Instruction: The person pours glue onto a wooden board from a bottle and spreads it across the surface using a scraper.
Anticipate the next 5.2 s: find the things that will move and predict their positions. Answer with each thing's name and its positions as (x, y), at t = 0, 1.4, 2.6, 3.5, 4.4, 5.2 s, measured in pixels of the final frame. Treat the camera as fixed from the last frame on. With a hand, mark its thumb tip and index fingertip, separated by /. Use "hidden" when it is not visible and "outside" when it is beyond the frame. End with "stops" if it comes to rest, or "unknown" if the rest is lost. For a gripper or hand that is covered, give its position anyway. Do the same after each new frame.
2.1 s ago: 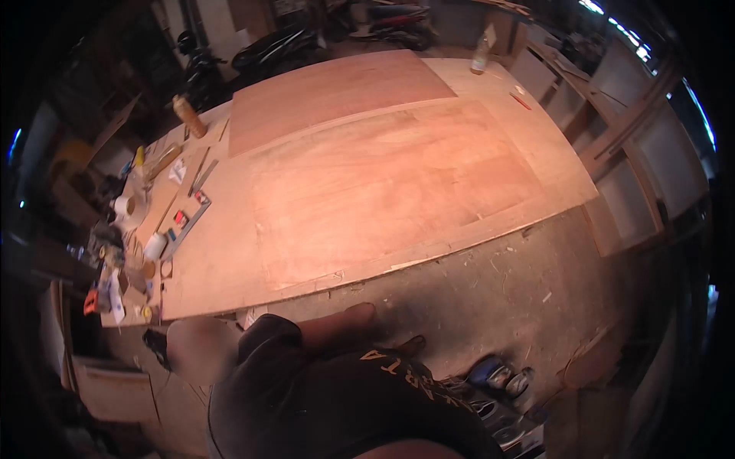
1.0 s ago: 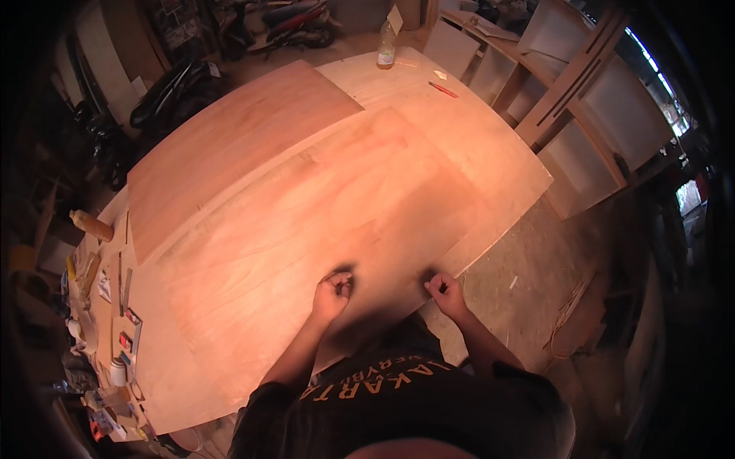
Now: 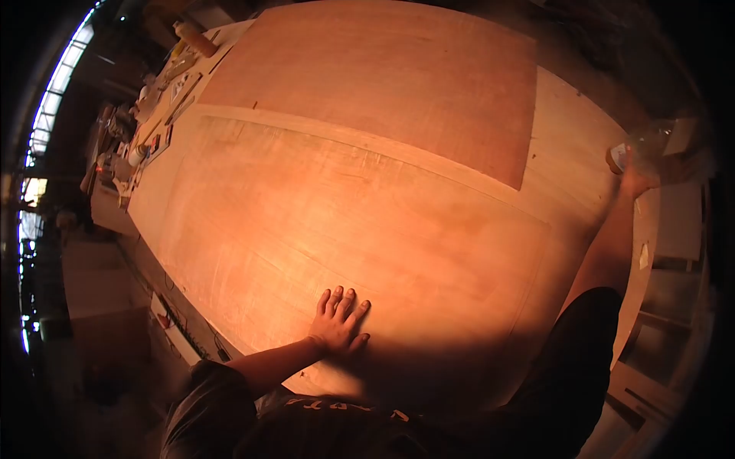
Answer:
labeled clear plastic glue bottle: (639, 149) (538, 290) (132, 199) (140, 179) (131, 173) (123, 171)
square flat glue scraper: (680, 135) (645, 349) (106, 195) (113, 181) (110, 176) (103, 175)
unlabeled clear bottle with yellow glue residue: (179, 68) (179, 68) (179, 68) (183, 69) (129, 93) (151, 96)
left hand: (364, 336)/(364, 302) (345, 348)/(343, 310) (135, 168)/(132, 158) (173, 76)/(176, 65) (120, 112)/(126, 94) (141, 115)/(148, 91)
right hand: (623, 147)/(655, 183) (511, 300)/(538, 281) (135, 209)/(139, 194) (148, 186)/(159, 181) (136, 193)/(144, 173) (154, 299)/(160, 301)

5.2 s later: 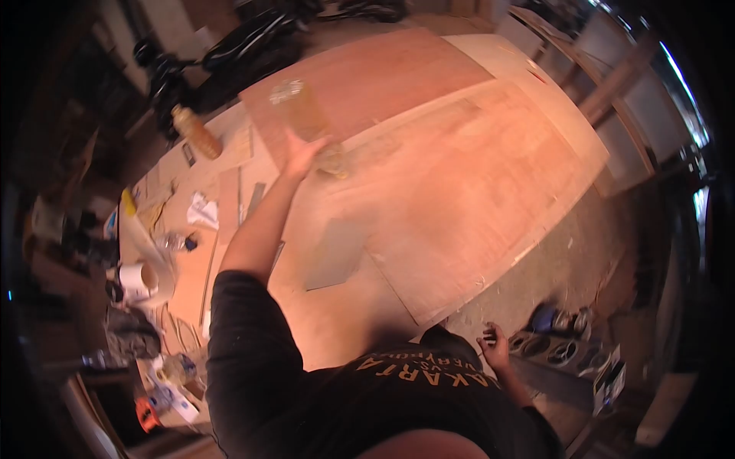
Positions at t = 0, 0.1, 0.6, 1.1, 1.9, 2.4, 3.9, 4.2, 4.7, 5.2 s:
unlabeled clear bottle with yellow glue residue: (308, 126) (313, 129) (332, 136) (330, 138) (339, 142) (352, 143) (316, 156) (318, 165) stops
glue-crusted amber bottle: (197, 133) (197, 133) (197, 133) (197, 133) (196, 132) (200, 130) (283, 177) stops
left hand: (329, 139)/(302, 119) (334, 142)/(306, 121) (340, 153)/(321, 124) (255, 130)/(217, 132) (205, 127)/(184, 129) (208, 126)/(195, 123) (299, 191)/(266, 168) (299, 192)/(265, 170) (296, 198)/(261, 178) (294, 199)/(268, 179)
right hand: (479, 339)/(487, 322) (474, 336)/(480, 320) (347, 142)/(361, 96) (321, 121)/(325, 87) (326, 142)/(332, 106) (337, 145)/(340, 109) (306, 172)/(301, 132) (307, 180)/(300, 139) (301, 177)/(297, 130) (303, 183)/(293, 143)

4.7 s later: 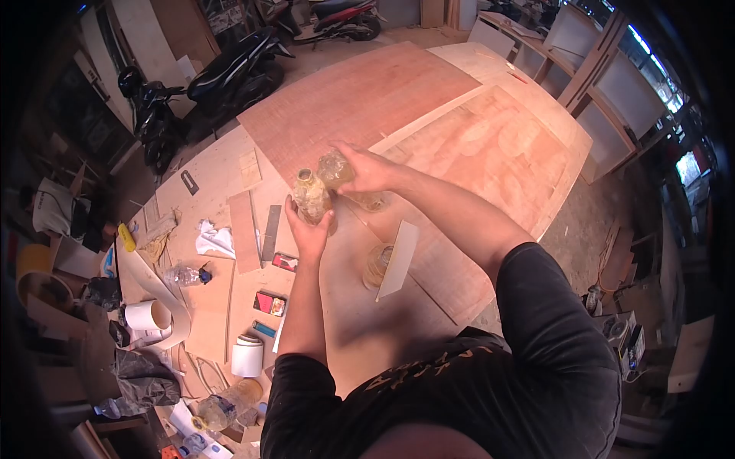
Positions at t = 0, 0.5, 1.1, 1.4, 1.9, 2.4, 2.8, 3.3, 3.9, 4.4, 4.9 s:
square flat glue scraper: (399, 260) (399, 260) (399, 260) (399, 260) (399, 260) (399, 260) (399, 260) (387, 257) (377, 262) stops
unlabeled clear bottle with yellow glue residue: (346, 177) (348, 182) (350, 183) (352, 190) (352, 190) (352, 190) (352, 190) (352, 190) (346, 189) (345, 192) (351, 193)
left hand: (331, 213)/(291, 195) (328, 215)/(297, 196) (327, 220)/(287, 209) (315, 238)/(281, 234) (348, 301)/(324, 285) (393, 335)/(365, 333) (400, 341)/(373, 343) (399, 293)/(366, 293) (422, 366)/(393, 378) (462, 411)/(441, 429) (454, 391)/(431, 406)
right hand: (343, 189)/(333, 141) (347, 195)/(332, 155) (363, 202)/(355, 145) (415, 202)/(419, 160) (523, 291)/(521, 284) (548, 318)/(546, 307) (548, 313)/(547, 301) (534, 308)/(532, 301) (405, 206)/(390, 165) (368, 207)/(351, 173) (371, 207)/(354, 174)

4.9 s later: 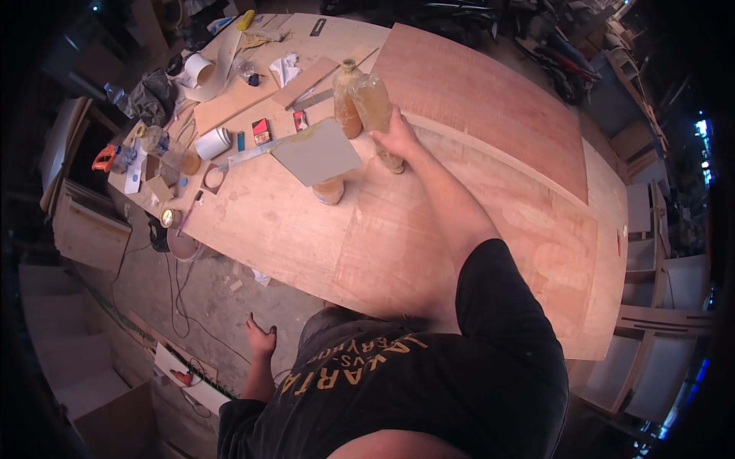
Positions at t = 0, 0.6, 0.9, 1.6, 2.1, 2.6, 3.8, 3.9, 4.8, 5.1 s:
labeled clear plastic glue bottle: (328, 188) (328, 188) (328, 188) (328, 188) (328, 188) (328, 188) (343, 202) (361, 221) (509, 316) (533, 257)
square flat glue scraper: (316, 151) (316, 151) (316, 151) (316, 151) (316, 151) (316, 151) (338, 152) (377, 171) (592, 377) (588, 390)
unlabeled clear bottle with yellow glue residue: (377, 117) (375, 121) (376, 120) (377, 121) (374, 121) (400, 160) stops
left hand: (272, 330)/(249, 314) (269, 334)/(247, 320) (269, 331)/(247, 317) (271, 331)/(249, 317) (272, 329)/(249, 315) (257, 302)/(247, 291) (366, 210)/(355, 185) (388, 237)/(378, 208) (514, 349)/(525, 320) (560, 290)/(559, 266)
right hand: (372, 133)/(390, 105) (368, 136)/(389, 108) (368, 132)/(389, 105) (368, 132)/(391, 102) (365, 138)/(390, 101) (413, 152)/(434, 133) (349, 263)/(385, 230) (365, 282)/(413, 252) (576, 379)/(582, 373) (579, 392)/(583, 386)

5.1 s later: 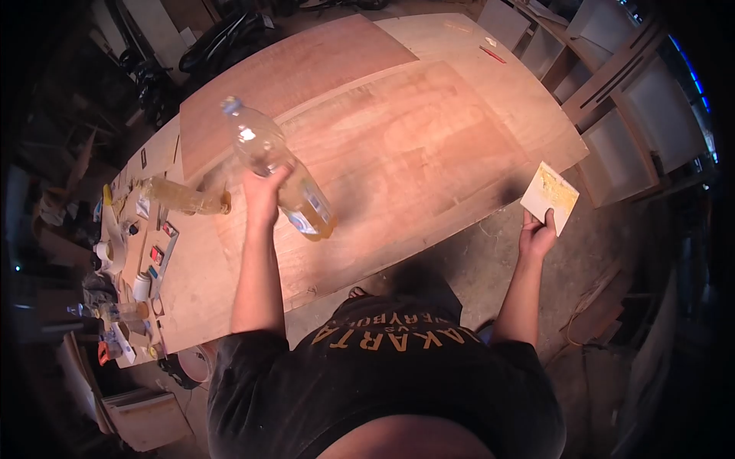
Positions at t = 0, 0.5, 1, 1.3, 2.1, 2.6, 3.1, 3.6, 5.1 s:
labeled clear plastic glue bottle: (278, 170) (351, 39) outside outside outside outside outside outside outside
square flat glue scraper: (550, 199) (494, 162) (488, 168) (484, 169) (487, 157) (483, 161) (484, 158) (489, 154) (487, 152)
left hand: (295, 168)/(284, 154) (363, 48)/(365, 24) outside outside outside outside outside outside outside
right hand: (549, 209)/(551, 199) (503, 166)/(497, 159) (498, 166)/(486, 167) (495, 168)/(484, 169) (497, 152)/(485, 158) (491, 154)/(481, 161) (493, 154)/(483, 160) (498, 149)/(487, 158) (496, 147)/(485, 158)

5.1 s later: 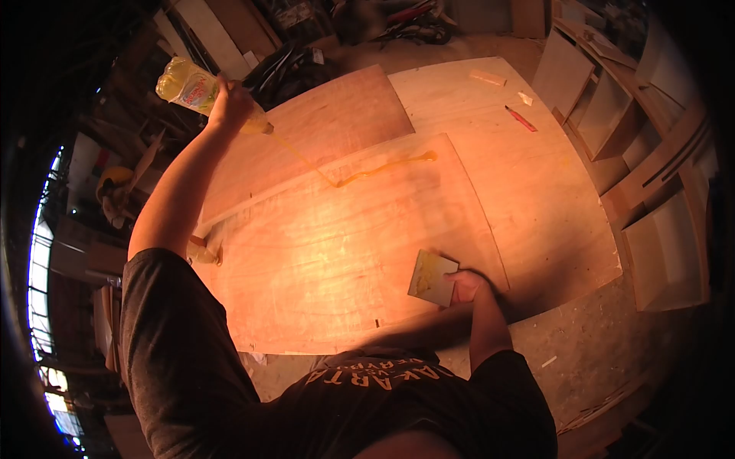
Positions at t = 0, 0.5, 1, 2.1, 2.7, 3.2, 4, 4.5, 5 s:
labeled clear plastic glue bottle: (212, 98) (165, 130) (141, 167) (130, 198) (137, 193) (145, 183) (149, 156) (156, 143) (160, 136)
square flat glue scraper: (433, 278) (434, 277) (436, 282) (409, 380) (403, 375) (395, 373) (401, 379) stops
left hand: (237, 107)/(237, 98) (187, 132)/(184, 126) (160, 163)/(157, 156) (144, 196)/(142, 190) (151, 195)/(151, 191) (160, 187)/(159, 181) (156, 159)/(155, 147) (152, 136)/(153, 118) (154, 132)/(154, 117)
right hand: (447, 275)/(432, 283) (445, 274)/(432, 279) (443, 290)/(442, 281) (406, 392)/(411, 378) (401, 387)/(407, 374) (393, 386)/(399, 371) (397, 392)/(406, 377) (399, 389)/(407, 375) (401, 387)/(410, 373)

